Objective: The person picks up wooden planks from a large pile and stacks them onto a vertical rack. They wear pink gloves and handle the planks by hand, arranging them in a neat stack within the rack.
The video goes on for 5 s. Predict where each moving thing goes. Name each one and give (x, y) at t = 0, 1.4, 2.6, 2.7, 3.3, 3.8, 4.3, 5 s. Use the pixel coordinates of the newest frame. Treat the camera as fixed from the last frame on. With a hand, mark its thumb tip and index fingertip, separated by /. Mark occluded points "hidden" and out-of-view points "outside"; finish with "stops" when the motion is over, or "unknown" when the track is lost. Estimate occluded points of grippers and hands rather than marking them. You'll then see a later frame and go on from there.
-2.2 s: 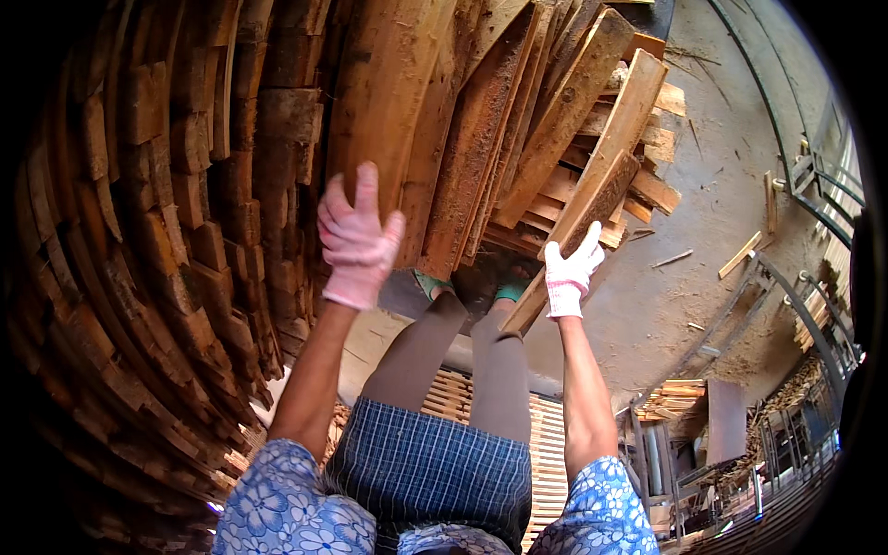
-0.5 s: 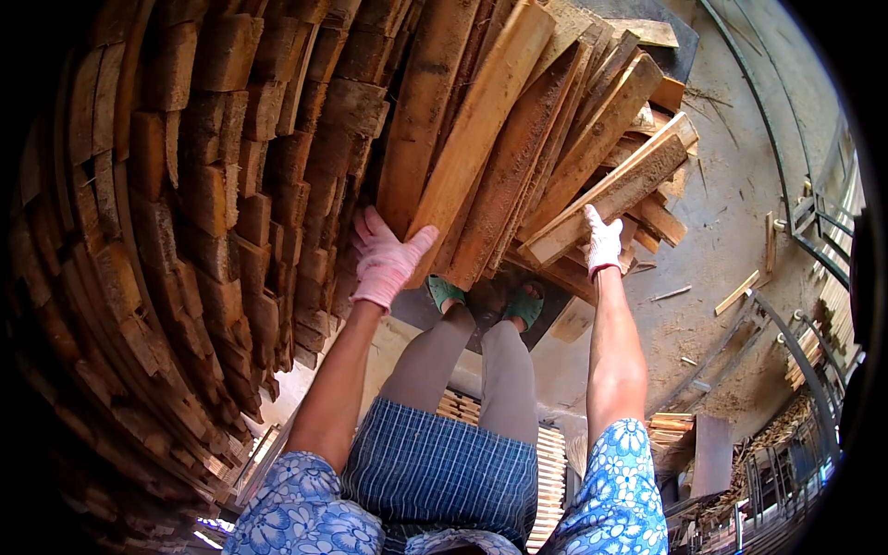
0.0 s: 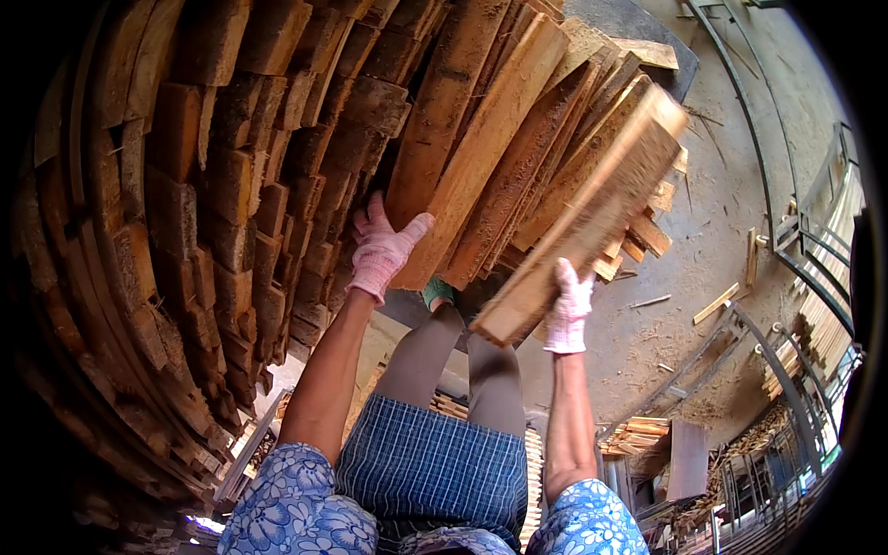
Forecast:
bundle of rough wooden planks: (472, 150) (499, 172) (499, 372) (495, 384) hidden hidden hidden hidden
narrow brown wooden plank: (590, 233) (519, 206) (527, 392) (521, 401) hidden hidden hidden hidden
left hand: (428, 223)/(370, 194) (465, 268)/(418, 212) (467, 468)/(442, 364) (462, 469)/(439, 371) unknown
right hand: (559, 257)/(580, 242) (519, 217)/(514, 200) (533, 402)/(498, 369) (523, 407)/(499, 374) unknown

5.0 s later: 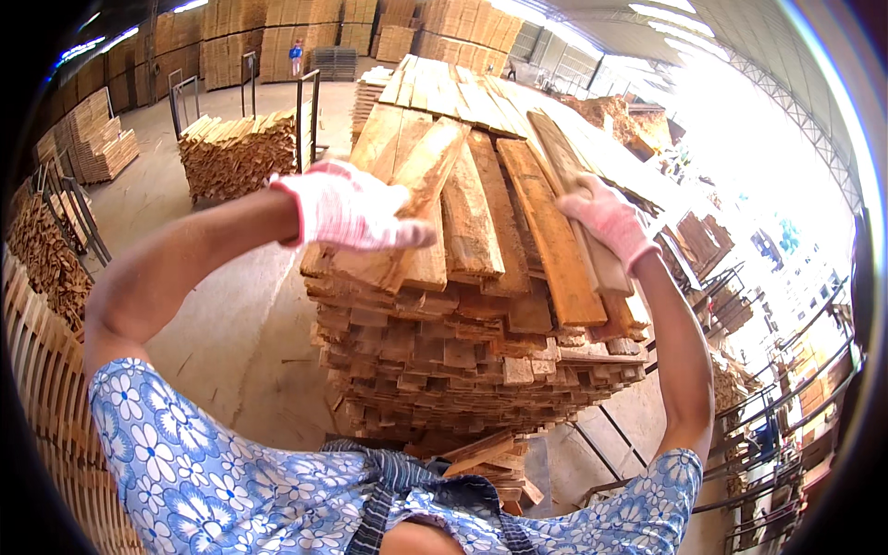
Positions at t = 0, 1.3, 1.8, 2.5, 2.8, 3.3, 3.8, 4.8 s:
wide orange-brown wooden plank: (413, 191) (420, 195) (420, 195) (420, 195) (420, 195) (399, 200) (411, 198) (478, 320)
narrow brown wooden plank: (580, 197) (608, 234) (606, 235) (599, 245) (597, 246) (576, 234) (606, 241) (622, 296)
left hand: (432, 229)/(385, 193) (405, 144)/(411, 119) (592, 268)/(592, 236) (580, 285)/(580, 253) (440, 162)/(431, 129) (378, 163)/(353, 147) (432, 172)/(415, 136) (510, 336)/(529, 314)
right hand: (561, 209)/(575, 187) (592, 232)/(608, 212) (585, 230)/(601, 223) (596, 225)/(602, 222) (575, 220)/(594, 218) (550, 222)/(578, 210) (594, 226)/(604, 212) (623, 292)/(621, 285)

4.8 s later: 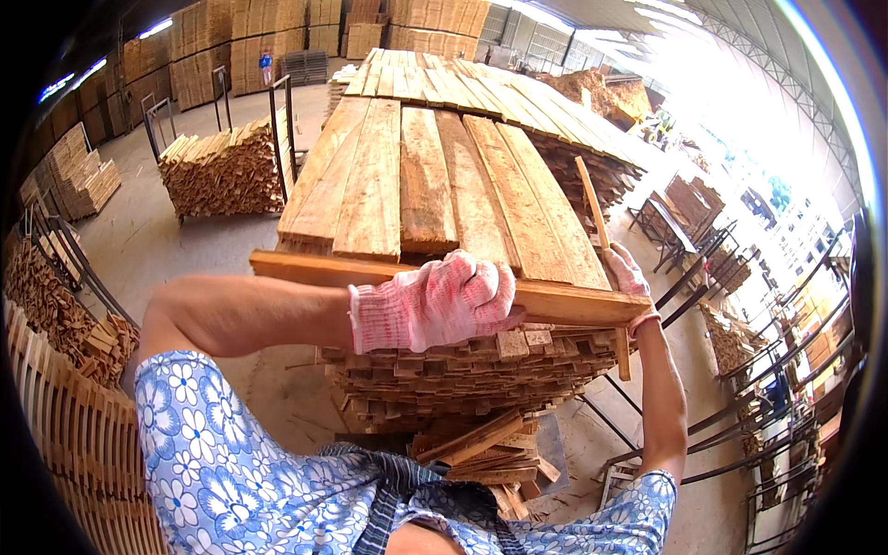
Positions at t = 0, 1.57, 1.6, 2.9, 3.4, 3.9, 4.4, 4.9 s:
wide orange-brown wooden plank: (451, 289) (503, 190) (506, 163) hidden hidden hidden hidden hidden
narrow brown wooden plank: (608, 257) hidden hidden (582, 198) (571, 189) stops
left hand: (493, 306)/(507, 280) (495, 195)/(561, 166) (505, 171)/(554, 128) (391, 267)/(379, 217) (448, 279)/(439, 225) (420, 257)/(413, 222) (297, 238)/(267, 202) (292, 231)/(271, 201)
right hand: (609, 253)/(608, 248) (623, 183)/(623, 168) (612, 175)/(610, 161) (581, 197)/(583, 190) (619, 268)/(648, 256) (605, 257)/(630, 245) (625, 257)/(626, 245) (625, 256)/(626, 243)

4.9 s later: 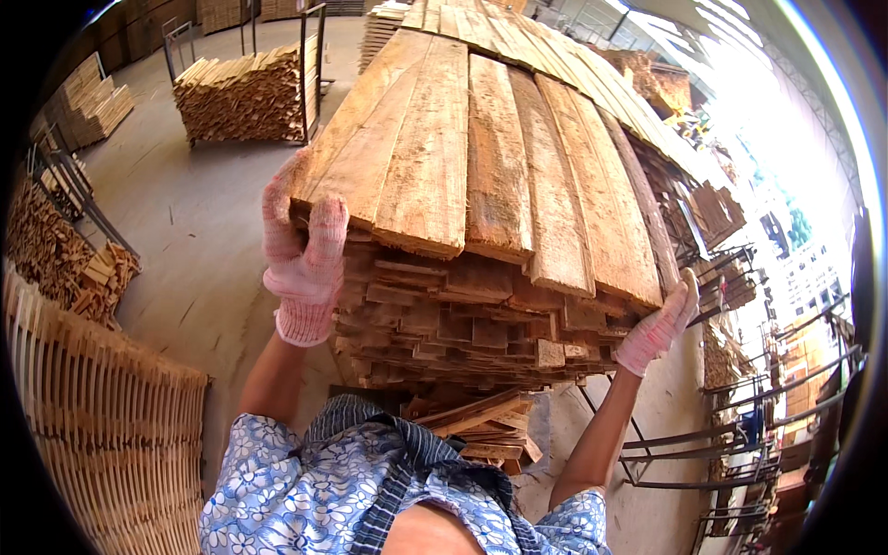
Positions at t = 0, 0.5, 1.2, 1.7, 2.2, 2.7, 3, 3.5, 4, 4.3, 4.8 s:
left hand: (324, 200)/(299, 156) (262, 129)/(304, 89) (319, 141)/(338, 108) (390, 226)/(353, 165) (495, 353)/(517, 327) (468, 337)/(499, 328) (482, 318)/(518, 313) (494, 339)/(531, 318) (498, 339)/(520, 307) (391, 349)/(392, 311) (409, 344)/(380, 333)
right hand: (685, 291)/(686, 274) (645, 311)/(682, 293) (628, 284)/(644, 259) (672, 294)/(694, 285) (620, 410)/(637, 397) outside (440, 531)/(437, 528) (454, 549)/(452, 546) (668, 375)/(675, 363) (621, 341)/(624, 302) (625, 332)/(621, 295)

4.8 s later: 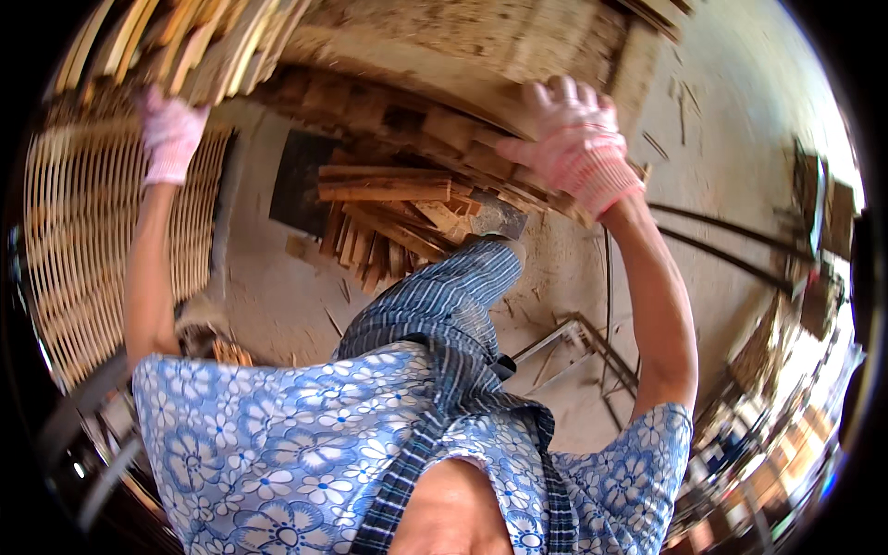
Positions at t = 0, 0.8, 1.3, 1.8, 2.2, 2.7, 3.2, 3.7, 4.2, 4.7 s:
bundle of reddish-brown wooden planks: (386, 185) (386, 185) (386, 185) (386, 185) (386, 185) (386, 185) (386, 180) (404, 187) (397, 181) (396, 218)
left hand: (194, 102)/(156, 102) (188, 86)/(172, 70) (158, 74)/(156, 76) (177, 87)/(134, 86) (235, 145)/(198, 105) (458, 259)/(451, 254) (433, 212)/(428, 223) (437, 205)/(428, 220) (421, 217)/(410, 232) (405, 247)/(409, 254)
right hand: (505, 137)/(525, 71) (517, 124)/(514, 60) (512, 119)/(508, 59) (501, 128)/(493, 62) (499, 126)/(481, 74) (411, 194)/(402, 173) (423, 195)/(420, 155) (423, 211)/(429, 179) (439, 197)/(446, 165) (427, 217)/(438, 185)

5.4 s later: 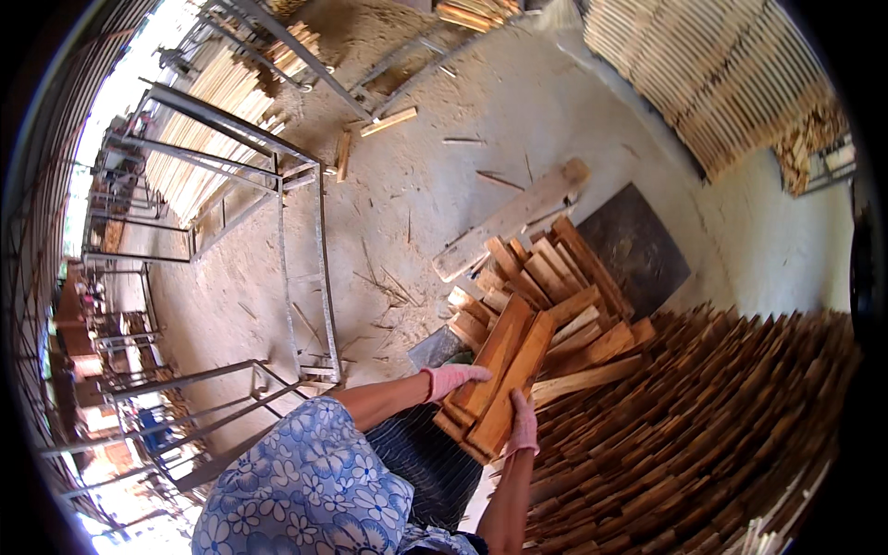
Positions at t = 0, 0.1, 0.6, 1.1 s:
bundle of reddish-brown wooden planks: (497, 377) (494, 379) (699, 292) hidden
left hand: (488, 376)/(490, 384) (485, 378)/(489, 386) (529, 398)/(554, 312) outside
right hand: (515, 390)/(518, 383) (513, 394)/(521, 385) (610, 438)/(695, 402) outside

